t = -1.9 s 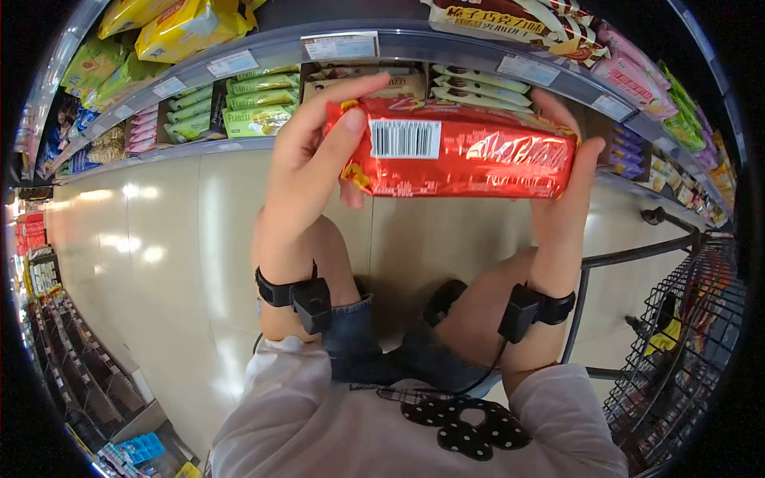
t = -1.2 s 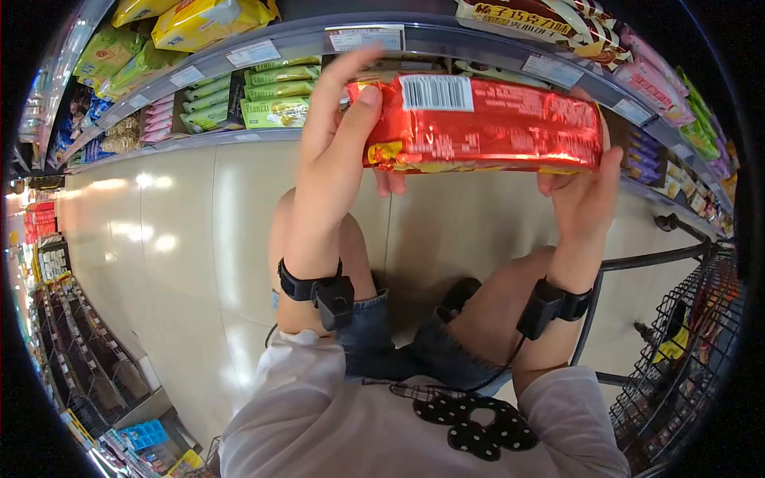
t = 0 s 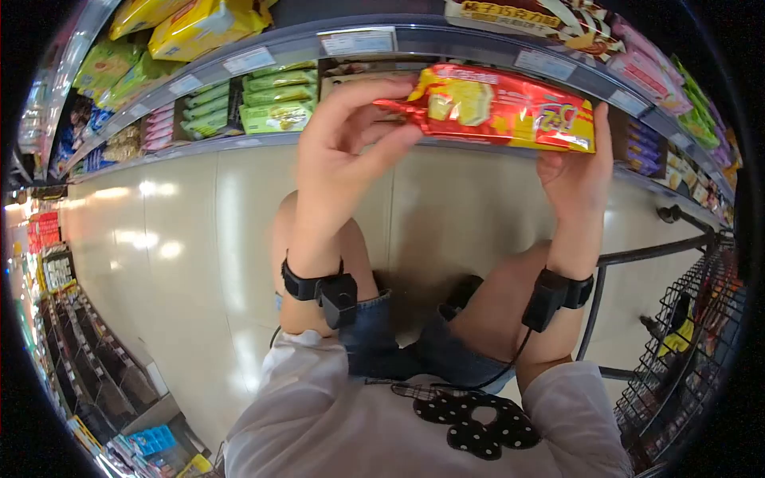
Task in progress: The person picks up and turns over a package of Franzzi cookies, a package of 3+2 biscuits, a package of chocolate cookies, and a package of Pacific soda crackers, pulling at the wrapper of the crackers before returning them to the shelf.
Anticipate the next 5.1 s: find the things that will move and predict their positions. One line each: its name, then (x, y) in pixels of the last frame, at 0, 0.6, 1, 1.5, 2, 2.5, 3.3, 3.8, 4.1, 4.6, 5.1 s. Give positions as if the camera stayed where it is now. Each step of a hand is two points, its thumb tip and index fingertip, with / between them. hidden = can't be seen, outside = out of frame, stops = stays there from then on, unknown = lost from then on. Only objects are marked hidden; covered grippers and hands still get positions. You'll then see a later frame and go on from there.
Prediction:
red and yellow 3+2 biscuit package: (496, 110) (461, 129) (492, 164) (523, 169) (513, 150) (489, 129) (492, 132) (497, 134) (438, 149) (485, 158) outside
left hand: (410, 133)/(400, 81) (348, 113)/(339, 95) (408, 162)/(389, 120) (477, 217)/(491, 140) (484, 226)/(498, 155) (476, 196)/(480, 145) (480, 203)/(482, 155) (480, 210)/(485, 156) (355, 207)/(333, 136) (424, 226)/(440, 124) outside
right hand: (604, 106)/(568, 102) (594, 111)/(549, 105) (583, 105)/(539, 106) (563, 109)/(529, 101) (561, 115)/(543, 89) (536, 178)/(531, 172) (525, 188)/(540, 187) (531, 191)/(545, 192) (573, 111)/(549, 95) (497, 183)/(512, 91) (570, 124)/(584, 85)

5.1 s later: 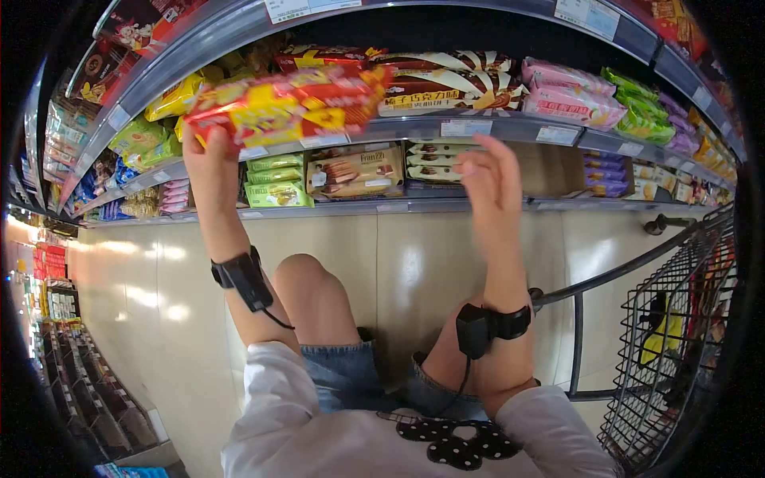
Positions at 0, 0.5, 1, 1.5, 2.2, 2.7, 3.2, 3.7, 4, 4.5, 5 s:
red and yellow 3+2 biscuit package: (290, 105) (308, 101) (317, 99) stops
brown and white chocolate cookie package: (447, 93) (447, 93) (447, 93) (444, 92) (436, 167) (431, 169) (430, 174) (430, 172) (435, 178) (445, 215) (394, 161)
left hand: (231, 123)/(218, 88) (264, 103)/(257, 93) (310, 104)/(286, 78) (405, 108)/(389, 74) (387, 181)/(348, 143) (359, 177)/(352, 143) (357, 194)/(349, 151) (312, 180)/(332, 158) (329, 170)/(359, 155) (415, 248)/(415, 187) (399, 211)/(384, 161)
right hand: (456, 175)/(469, 140) (507, 152)/(502, 137) (509, 152)/(503, 137) (604, 379)/(653, 378) (554, 168)/(529, 142) (537, 160)/(523, 150) (539, 163)/(511, 133) (544, 159)/(509, 142) (536, 151)/(510, 149) (502, 171)/(479, 136) (518, 156)/(501, 140)

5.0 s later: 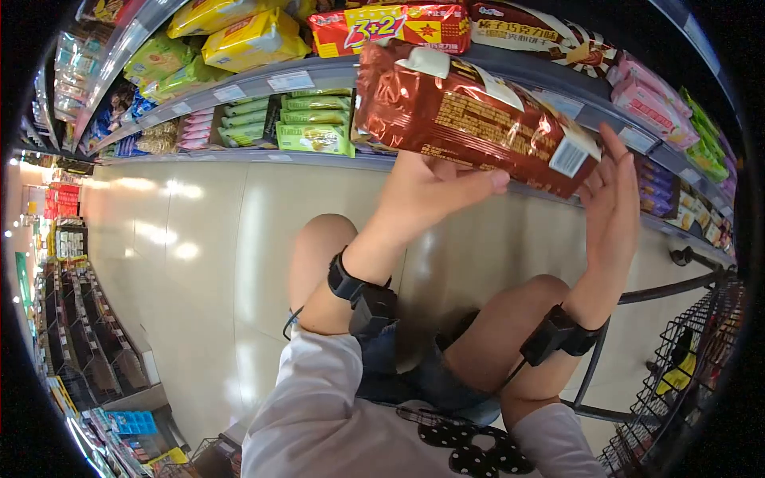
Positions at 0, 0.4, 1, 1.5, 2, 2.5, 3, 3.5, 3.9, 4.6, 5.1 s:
brown and white chocolate cookie package: (476, 119) (475, 116) (480, 120) (494, 125) (492, 137) (486, 133) (492, 127) (462, 140) (517, 180) (542, 186) (542, 188)
left hand: (501, 183)/(488, 115) (494, 176)/(488, 116) (481, 169)/(483, 114) (453, 127)/(479, 113) (440, 129)/(470, 102) (443, 135)/(444, 85) (474, 163)/(476, 107) (433, 117)/(413, 75) (508, 193)/(497, 98) (513, 208)/(516, 111) (514, 209)/(516, 114)
right hand: (631, 154)/(605, 129) (595, 161)/(581, 129) (604, 164)/(592, 127) (600, 162)/(593, 129) (604, 171)/(605, 139) (626, 175)/(593, 121) (576, 183)/(615, 110) (554, 241)/(560, 145) (555, 182)/(553, 135) (558, 200)/(572, 141) (555, 197)/(570, 142)

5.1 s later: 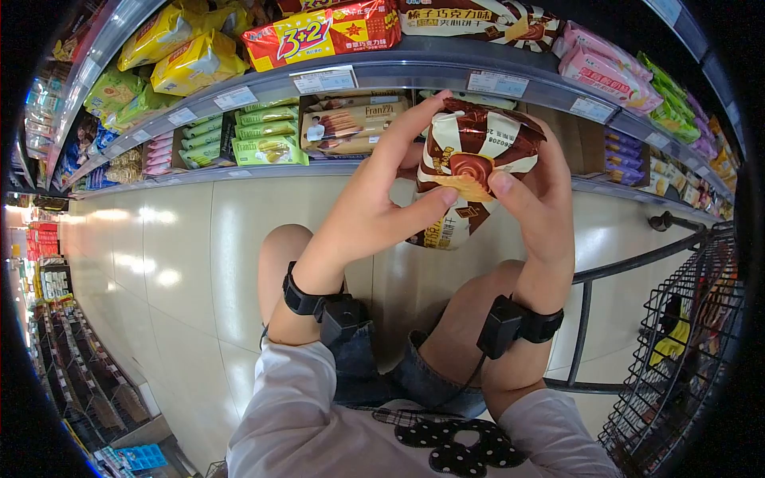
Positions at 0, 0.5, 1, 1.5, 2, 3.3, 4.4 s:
brown and white chocolate cookie package: (475, 170) (475, 166) (480, 163) (454, 190) (522, 79) (482, 28) (482, 28)
left hand: (450, 196)/(437, 98) (446, 196)/(438, 101) (455, 199)/(455, 115) (445, 185)/(445, 140) (427, 139)/(392, 66) (445, 117)/(411, 47) (419, 100)/(405, 58)
right hand: (488, 178)/(502, 117) (488, 182)/(503, 117) (485, 185)/(503, 119) (463, 192)/(469, 150) (618, 138)/(614, 119) (510, 79)/(521, 57) (499, 105)/(514, 63)

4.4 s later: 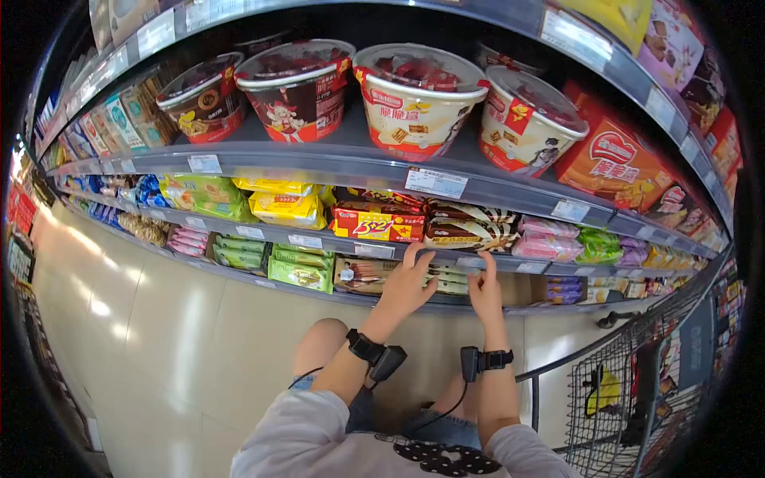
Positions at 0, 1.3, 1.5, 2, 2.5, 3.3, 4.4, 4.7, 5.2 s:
yellow Pacific soda cracker package: (274, 185) (313, 216) (391, 255) (457, 292) (456, 306) (449, 294) stops
left hand: (434, 278)/(431, 256) (298, 234)/(285, 208) (306, 236)/(292, 215) (441, 297)/(425, 266) (435, 315)/(435, 286) (423, 307)/(407, 261) (422, 299)/(418, 293) stops
right hand: (473, 277)/(484, 253) (353, 242)/(352, 214) (418, 261)/(432, 237) (498, 277)/(485, 269) (464, 323)/(482, 287) (498, 282)/(487, 265) (501, 281)/(480, 285) stops

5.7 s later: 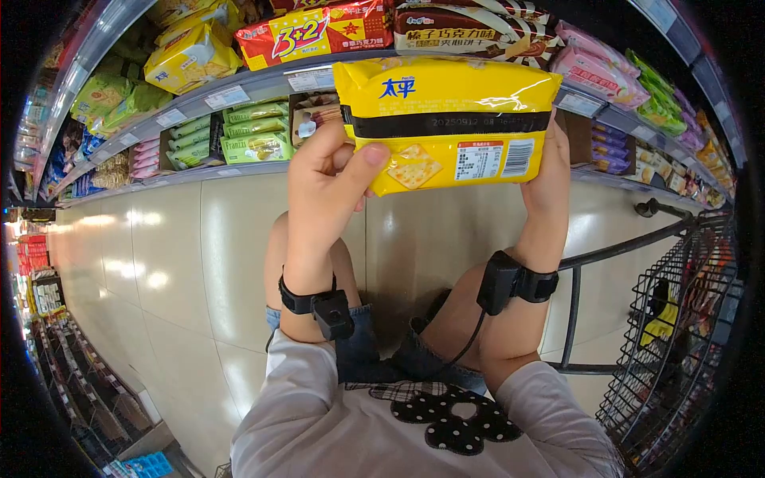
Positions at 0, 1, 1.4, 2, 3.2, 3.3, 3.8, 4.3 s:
yellow Pacific soda cracker package: (447, 123) (453, 130) (448, 127) (448, 120) (431, 121) stops
left hand: (381, 142)/(377, 134) (384, 161)/(370, 151) (381, 160)/(371, 145) (349, 129)/(375, 142) (399, 146)/(379, 100) (399, 145)/(380, 100) (406, 148)/(381, 99) (391, 148)/(371, 104)
right hand: (541, 113)/(512, 106) (557, 129)/(528, 109) (560, 120)/(524, 103) (548, 118)/(524, 96) (514, 103)/(481, 106) (514, 101)/(480, 106) (518, 115)/(481, 116) (509, 129)/(474, 120)

